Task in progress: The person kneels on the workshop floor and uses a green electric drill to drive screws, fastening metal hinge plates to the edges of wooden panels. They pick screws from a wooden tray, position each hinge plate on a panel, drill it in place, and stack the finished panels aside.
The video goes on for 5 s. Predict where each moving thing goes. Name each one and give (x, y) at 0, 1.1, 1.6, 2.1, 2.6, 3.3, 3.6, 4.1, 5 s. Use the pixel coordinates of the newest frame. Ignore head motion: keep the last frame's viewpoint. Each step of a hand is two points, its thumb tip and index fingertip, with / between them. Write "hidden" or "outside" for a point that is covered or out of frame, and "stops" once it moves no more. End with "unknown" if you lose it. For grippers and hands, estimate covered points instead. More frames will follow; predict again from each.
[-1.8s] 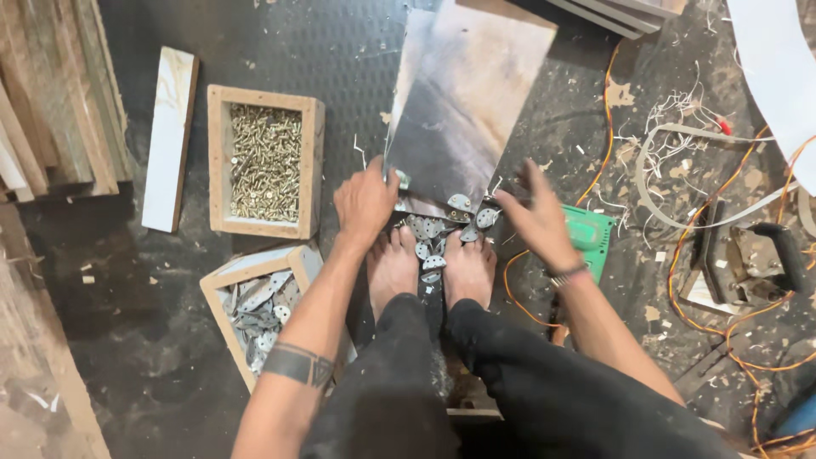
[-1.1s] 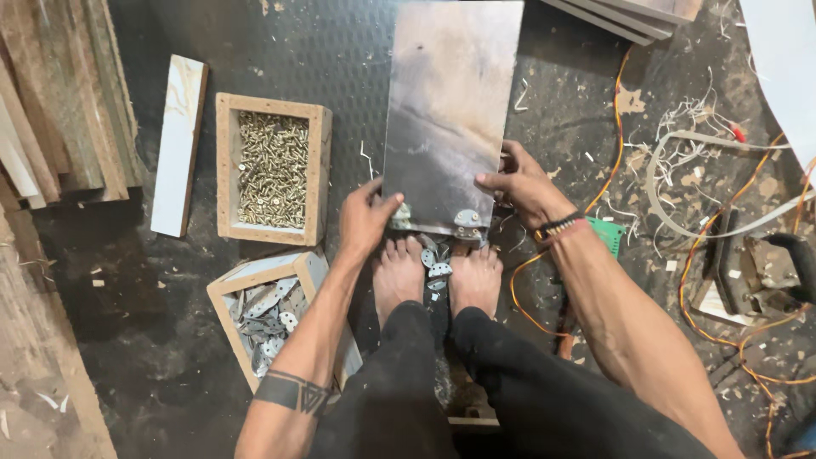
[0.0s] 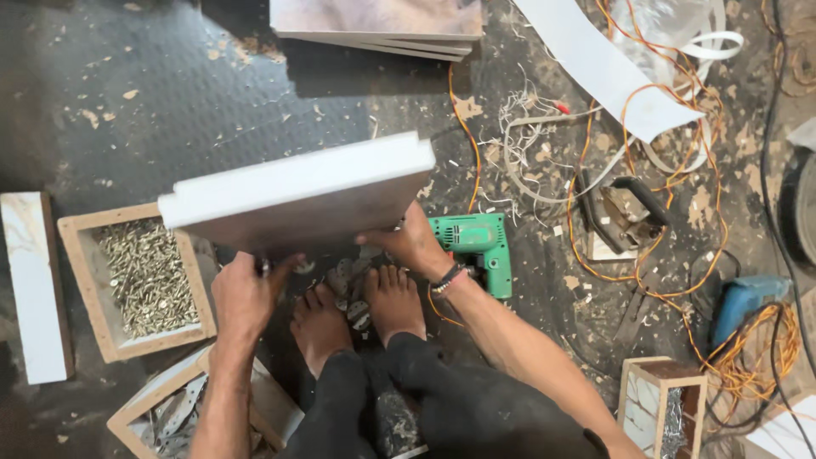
marbled panels with hinge plates: (306, 198) (440, 169) (282, 226) (350, 229) (432, 198) (534, 109) (535, 106) (539, 101) (539, 101)
looped beige edge-banding strip: (551, 159) (551, 159) (550, 153) (666, 207) stops
marbled panel with grey streak: (376, 15) (376, 15) (376, 15) (376, 15) (376, 15) (376, 15) (376, 15) (376, 15) (356, 41)
left hand: (301, 257)/(272, 244) (349, 224)/(348, 213) (260, 276)/(279, 269) (318, 266)/(326, 267) (371, 218)/(378, 227) (364, 265)/(373, 267) (363, 270)/(371, 269) (345, 269)/(351, 268) (305, 261)/(302, 248)
right hand: (357, 239)/(363, 198) (483, 197)/(467, 189) (525, 198)/(525, 182) outside (481, 246)/(476, 233) (541, 152)/(570, 121) (515, 172)/(521, 145) (446, 10)/(452, 29) (413, 101)/(418, 113)

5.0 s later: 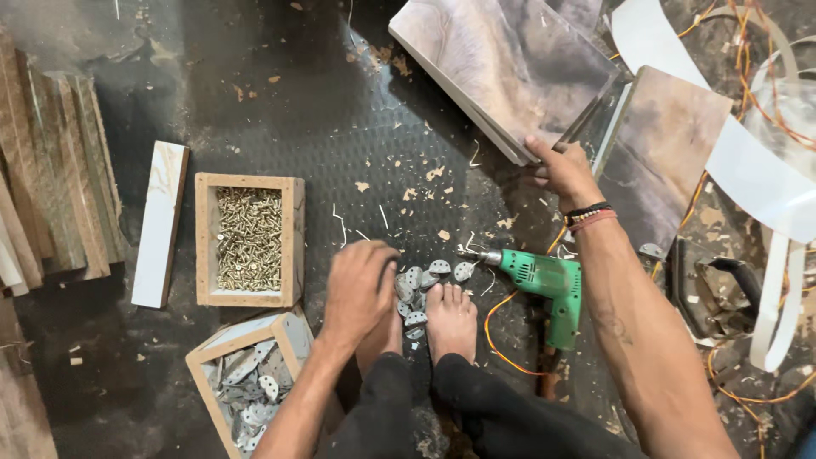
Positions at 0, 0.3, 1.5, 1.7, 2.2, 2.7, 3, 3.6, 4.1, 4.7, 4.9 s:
green electric drill: (548, 282) (548, 282) (579, 332) (576, 359) (559, 345) stops
marbled panel with grey streak: (495, 74) (507, 70) (355, 203) (347, 178) (390, 194) (383, 171) (366, 104) stops
marbled panel with tan and black bands: hidden hidden (483, 80) (483, 80) (483, 80) (483, 80) (482, 82) (468, 146) (413, 215) (384, 226) (376, 224)
left hand: (392, 265)/(392, 252) (426, 275)/(428, 267) (338, 230)/(323, 211) (348, 216)/(328, 193) (369, 247)/(342, 229) (359, 230)/(341, 205) (366, 251)/(340, 210) (402, 241)/(391, 216) (379, 284)/(364, 256) (369, 295)/(342, 259) (347, 271)/(328, 247)
right hand: (526, 137)/(525, 149) (519, 154)/(527, 164) (536, 306)/(543, 272) (511, 281)/(527, 242) (436, 250)/(442, 206) (437, 234)/(442, 201) (483, 192)/(510, 131) (559, 221)/(544, 201) (475, 300)/(470, 274) (463, 317)/(454, 288) (452, 296)/(442, 272)

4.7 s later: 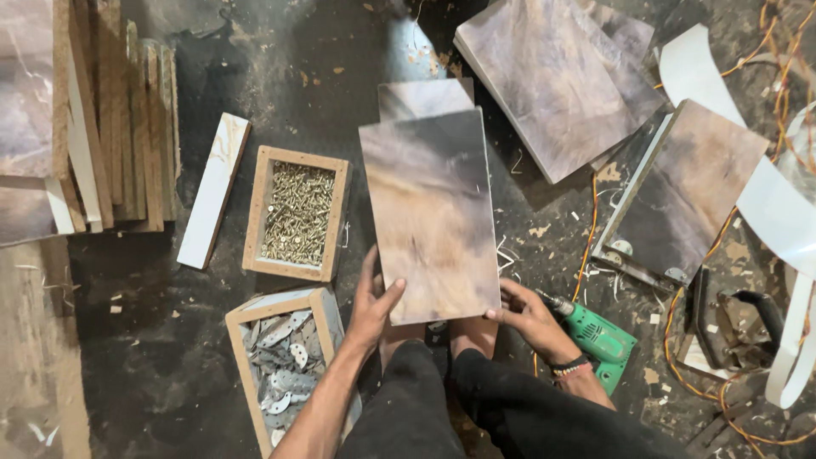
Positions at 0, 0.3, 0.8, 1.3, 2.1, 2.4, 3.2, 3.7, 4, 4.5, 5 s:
marbled panel with tan and black bands: (430, 217) (426, 212) (469, 222) (496, 219) (429, 156) (430, 155) (428, 156) (428, 156) hidden hidden hidden
marbled panel with dark curved vein: (546, 87) (546, 87) (546, 87) (546, 87) (546, 87) (546, 87) (557, 120) (429, 184) (424, 161) (426, 151) (425, 148)
left hand: (403, 281)/(378, 246) (387, 255)/(367, 233) (422, 287)/(400, 253) (433, 275)/(420, 256) (401, 201)/(378, 172) (399, 206)/(380, 174) (433, 236)/(424, 210) (395, 244)/(376, 223) (389, 228)/(371, 204) (392, 219)/(372, 187) (392, 219)/(374, 187)
right hand: (489, 315)/(481, 287) (485, 291)/(476, 268) (538, 278)/(544, 252) (566, 238)/(608, 186) (468, 247)/(487, 200) (471, 251)/(486, 204) (615, 173)/(615, 163) (484, 265)/(484, 241) (474, 248)/(486, 217) (472, 241)/(481, 212) (580, 161)/(591, 121)

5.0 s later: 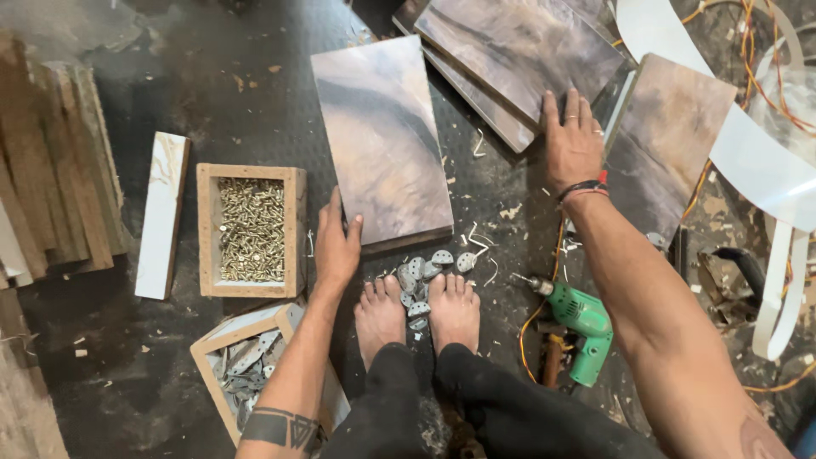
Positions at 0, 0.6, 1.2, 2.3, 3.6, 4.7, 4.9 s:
pale peach marbled panel: (520, 51) (603, 85) (392, 123) (385, 135) (367, 66) stops
marbled panel with white sticker: (495, 108) (495, 108) (495, 108) (495, 108) (531, 84) (446, 199) (454, 176)
left hand: (359, 217)/(335, 186) (384, 224)/(358, 189) (364, 208)/(345, 180) (367, 227)/(345, 205) (379, 221)/(342, 179) (391, 237)/(378, 204) (405, 259)/(383, 215)
right hand: (547, 132)/(552, 88) (678, 159)/(674, 149) (469, 215)/(473, 185) (453, 219)/(456, 189) (611, 142)/(597, 124) (491, 243)/(504, 202) (500, 220)/(512, 182)

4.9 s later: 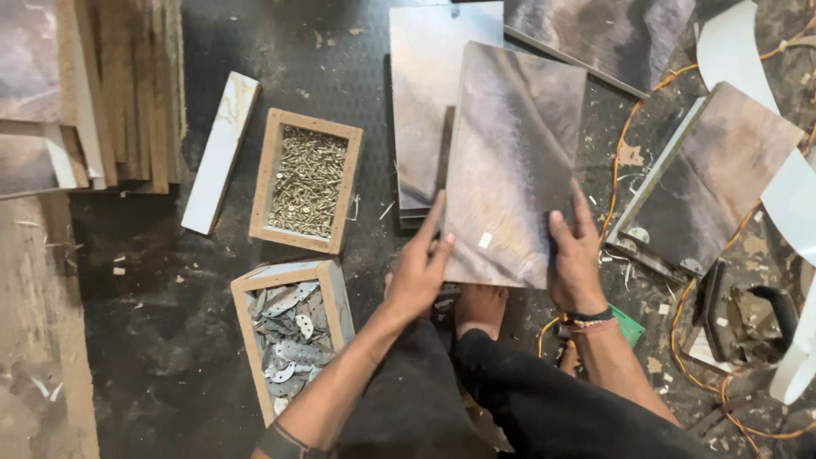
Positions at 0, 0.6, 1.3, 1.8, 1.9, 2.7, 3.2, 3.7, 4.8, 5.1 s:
marbled panel with white sticker: (515, 166) (541, 149) (464, 190) (421, 187) (411, 201) (410, 169) stops
marbled panel with white vein: (599, 36) (599, 36) (599, 36) (585, 6) (580, 11) (571, 86) (566, 128) (565, 131) (552, 163) (553, 163)
left hand: (456, 236)/(441, 190) (465, 223)/(453, 196) (414, 274)/(411, 250) (388, 273)/(377, 255) (379, 283)/(363, 266) (389, 244)/(374, 228) (390, 236)/(380, 219) (397, 236)/(370, 226) stops
right hand: (552, 217)/(569, 182) (571, 209)/(599, 178) (590, 129)/(613, 106) (610, 68)/outside (611, 72)/outside (590, 162)/(617, 136) (543, 200)/(563, 168) (545, 200)/(570, 156) (567, 223)/(593, 220) (573, 225)/(563, 225)

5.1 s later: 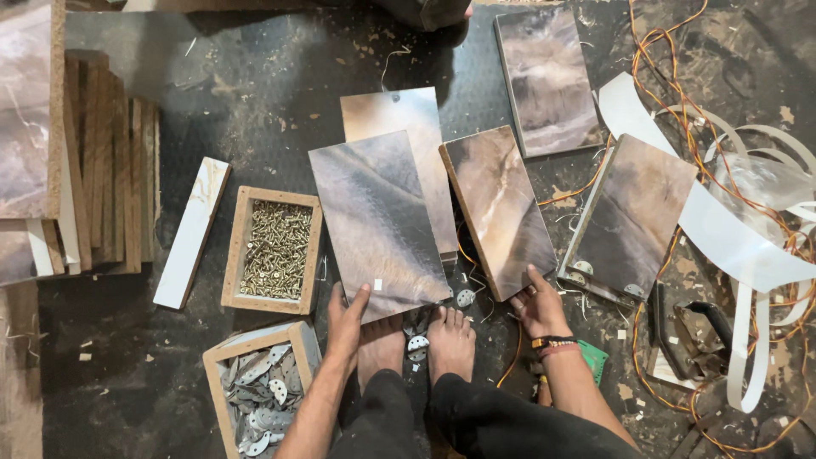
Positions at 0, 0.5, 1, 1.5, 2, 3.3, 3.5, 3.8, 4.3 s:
marbled panel with white sticker: (379, 226) (377, 227) (376, 240) (283, 252) (262, 235) (262, 235) (266, 236) (264, 221) (406, 162)
marbled panel with white vein: (500, 213) (510, 202) (482, 193) (435, 172) (404, 172) (404, 172) (404, 172) (404, 172) hidden
left hand: (366, 287)/(342, 281) (363, 286)/(345, 278) (349, 305)/(333, 294) (273, 328)/(262, 317) (302, 295)/(287, 272) (253, 278)/(215, 265) (262, 292)/(235, 284) (262, 275)/(257, 264) (382, 218)/(349, 194)
right hand: (529, 265)/(520, 267) (524, 285)/(534, 261) (495, 272)/(508, 257) (442, 256)/(455, 235) (456, 259)/(466, 248) (453, 257)/(469, 218) (455, 255)/(469, 221) (458, 242)/(466, 218) (454, 230)/(467, 193)

